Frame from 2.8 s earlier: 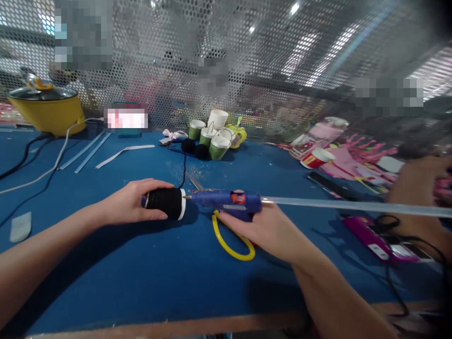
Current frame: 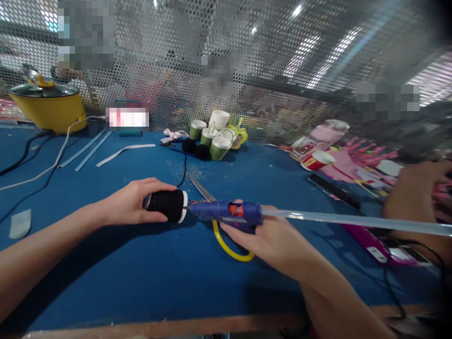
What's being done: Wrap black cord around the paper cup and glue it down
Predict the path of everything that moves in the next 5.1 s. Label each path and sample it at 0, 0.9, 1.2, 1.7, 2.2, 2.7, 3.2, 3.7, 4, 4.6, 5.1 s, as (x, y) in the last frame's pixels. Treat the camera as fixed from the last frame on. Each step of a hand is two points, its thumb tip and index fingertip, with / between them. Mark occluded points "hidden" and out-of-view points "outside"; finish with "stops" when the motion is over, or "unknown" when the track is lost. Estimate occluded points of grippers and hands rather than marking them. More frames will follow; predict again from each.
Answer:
blue hot glue gun: (230, 212) (228, 212) (228, 207) (225, 201) (227, 204) (229, 212) (229, 212) (227, 202) (223, 197) (233, 170) (228, 177)
left hand: (167, 216)/(177, 189) (168, 213)/(174, 186) (168, 218)/(177, 190) (166, 224)/(181, 195) (166, 221)/(180, 193) (166, 216)/(175, 188) (169, 214)/(175, 187) (166, 219)/(178, 191) (166, 221)/(180, 193) (165, 223)/(182, 196) (168, 218)/(183, 196)
right hand: (226, 218)/(223, 228) (227, 217)/(226, 227) (225, 213)/(221, 218) (223, 210)/(222, 214) (224, 210)/(221, 216) (225, 218)/(226, 227) (225, 217)/(226, 226) (224, 210)/(222, 218) (219, 207)/(226, 220) (229, 179)/(232, 188) (227, 176)/(232, 183)

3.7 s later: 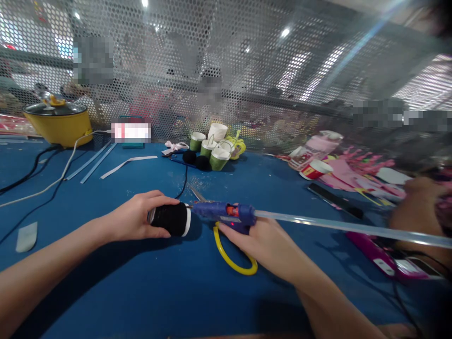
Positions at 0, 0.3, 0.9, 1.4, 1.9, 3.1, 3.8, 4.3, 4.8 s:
paper cup wrapped in black cord: (171, 218) (172, 220) (171, 222) (173, 220) (180, 228) (179, 231) (182, 225) stops
blue hot glue gun: (227, 214) (223, 209) (232, 182) (227, 188) (234, 193) stops
black cord: (186, 182) (186, 182) (186, 182) (186, 182) (184, 185) (200, 196) (196, 186) (194, 188) (191, 189)
left hand: (167, 232)/(180, 203) (168, 234)/(181, 205) (167, 235)/(183, 208) (170, 230)/(185, 208) (174, 241)/(192, 219) (174, 245)/(186, 212) (176, 241)/(187, 206) (177, 241)/(188, 205) (177, 238)/(185, 203)
right hand: (224, 221)/(223, 230) (220, 219)/(227, 232) (228, 190)/(232, 199) (227, 187)/(232, 194) (175, 195)/(178, 198) (195, 182)/(202, 193) (188, 190)/(197, 200) (186, 192)/(197, 201) (184, 194)/(195, 202)

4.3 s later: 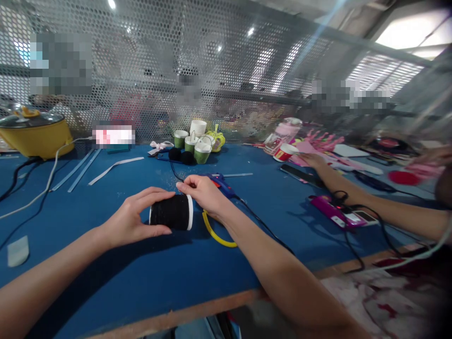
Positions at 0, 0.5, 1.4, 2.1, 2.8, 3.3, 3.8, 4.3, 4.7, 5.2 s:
paper cup wrapped in black cord: (172, 212) (172, 211) (166, 199) (172, 217) (170, 220) (167, 215) (165, 214) (161, 212) stops
blue hot glue gun: (220, 181) (220, 181) (220, 181) (220, 181) (220, 181) (211, 180) (210, 176) (207, 184) (211, 197) (210, 204)
black cord: (181, 180) (179, 182) (167, 175) (178, 183) (165, 177) stops
left hand: (170, 227)/(176, 195) (170, 225)/(174, 193) (170, 216)/(166, 180) (173, 230)/(177, 192) (168, 232)/(178, 206) (164, 227)/(173, 202) (164, 226)/(171, 201) (160, 224)/(167, 198) (158, 221)/(164, 196) (159, 221)/(165, 195)
right hand: (174, 184)/(185, 191) (172, 186)/(183, 193) (172, 205)/(172, 204) (186, 167)/(172, 190) (216, 164)/(220, 172) (218, 184)/(219, 190) (217, 182)/(216, 187) (202, 200)/(204, 204) (205, 209)/(214, 219) (206, 214)/(211, 220)

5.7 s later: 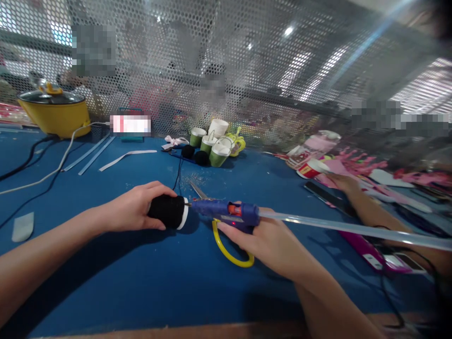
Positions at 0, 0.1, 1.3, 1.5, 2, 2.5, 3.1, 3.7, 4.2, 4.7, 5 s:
blue hot glue gun: (229, 212) (230, 214) (227, 205) (231, 207) (226, 205) (230, 213) (226, 224) (226, 229) (229, 220) (223, 206) (230, 181)
right hand: (222, 221)/(218, 225) (222, 223)/(221, 228) (221, 215)/(240, 238) (222, 218)/(239, 237) (218, 216)/(240, 239) (222, 222)/(226, 234) (220, 233)/(225, 243) (219, 237)/(232, 246) (221, 228)/(228, 237) (217, 216)/(226, 229) (222, 196)/(235, 205)

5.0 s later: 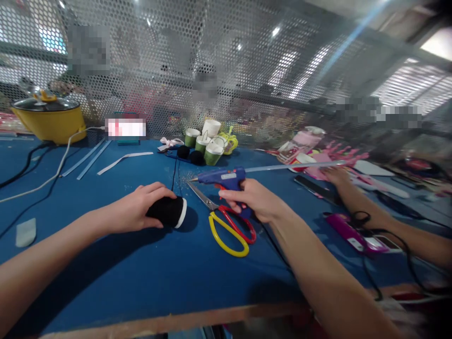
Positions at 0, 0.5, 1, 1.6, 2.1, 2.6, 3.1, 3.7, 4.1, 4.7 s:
paper cup wrapped in black cord: (167, 211) (168, 210) (171, 212) (171, 221) (174, 215) (174, 212) (171, 210) (171, 215) (174, 220) (170, 214)
black cord: (174, 175) (174, 175) (184, 176) (192, 189) (192, 179) (188, 180) (185, 180) (185, 179) (182, 178) (175, 173)
left hand: (161, 221)/(175, 199) (161, 221)/(176, 200) (168, 225)/(179, 198) (172, 236)/(180, 206) (173, 231)/(183, 200) (166, 221)/(182, 201) (176, 225)/(175, 193) (174, 232)/(182, 202) (171, 236)/(188, 203) (168, 229)/(179, 203)
right hand: (216, 192)/(228, 199) (215, 175)/(224, 184) (176, 181)/(180, 184) (188, 175)/(194, 183) (184, 180)/(189, 191) (180, 186)/(189, 194) (178, 185)/(186, 192) (180, 181)/(186, 191) (175, 185)/(180, 194) (232, 162)/(230, 174)

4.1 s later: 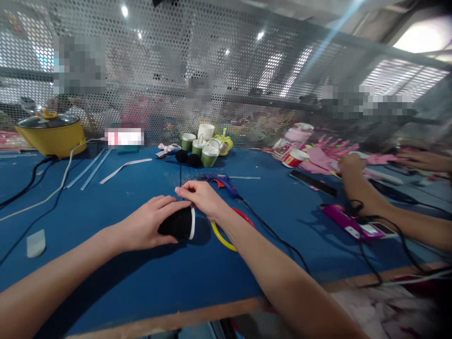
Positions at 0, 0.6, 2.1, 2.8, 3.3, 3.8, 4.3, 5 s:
paper cup wrapped in black cord: (177, 222) (172, 217) (166, 209) stops
blue hot glue gun: (220, 180) (220, 180) (216, 199) (216, 204) (217, 206) (214, 194) (211, 193) (215, 207)
left hand: (174, 238)/(189, 205) (171, 232)/(180, 206) (163, 220)/(174, 198) stops
right hand: (174, 189)/(181, 197) (228, 163)/(227, 175) (211, 212)/(221, 225) (214, 214)/(214, 220) (215, 216)/(214, 222) (211, 206)/(226, 222) (209, 205)/(223, 220) (213, 218)/(214, 226)

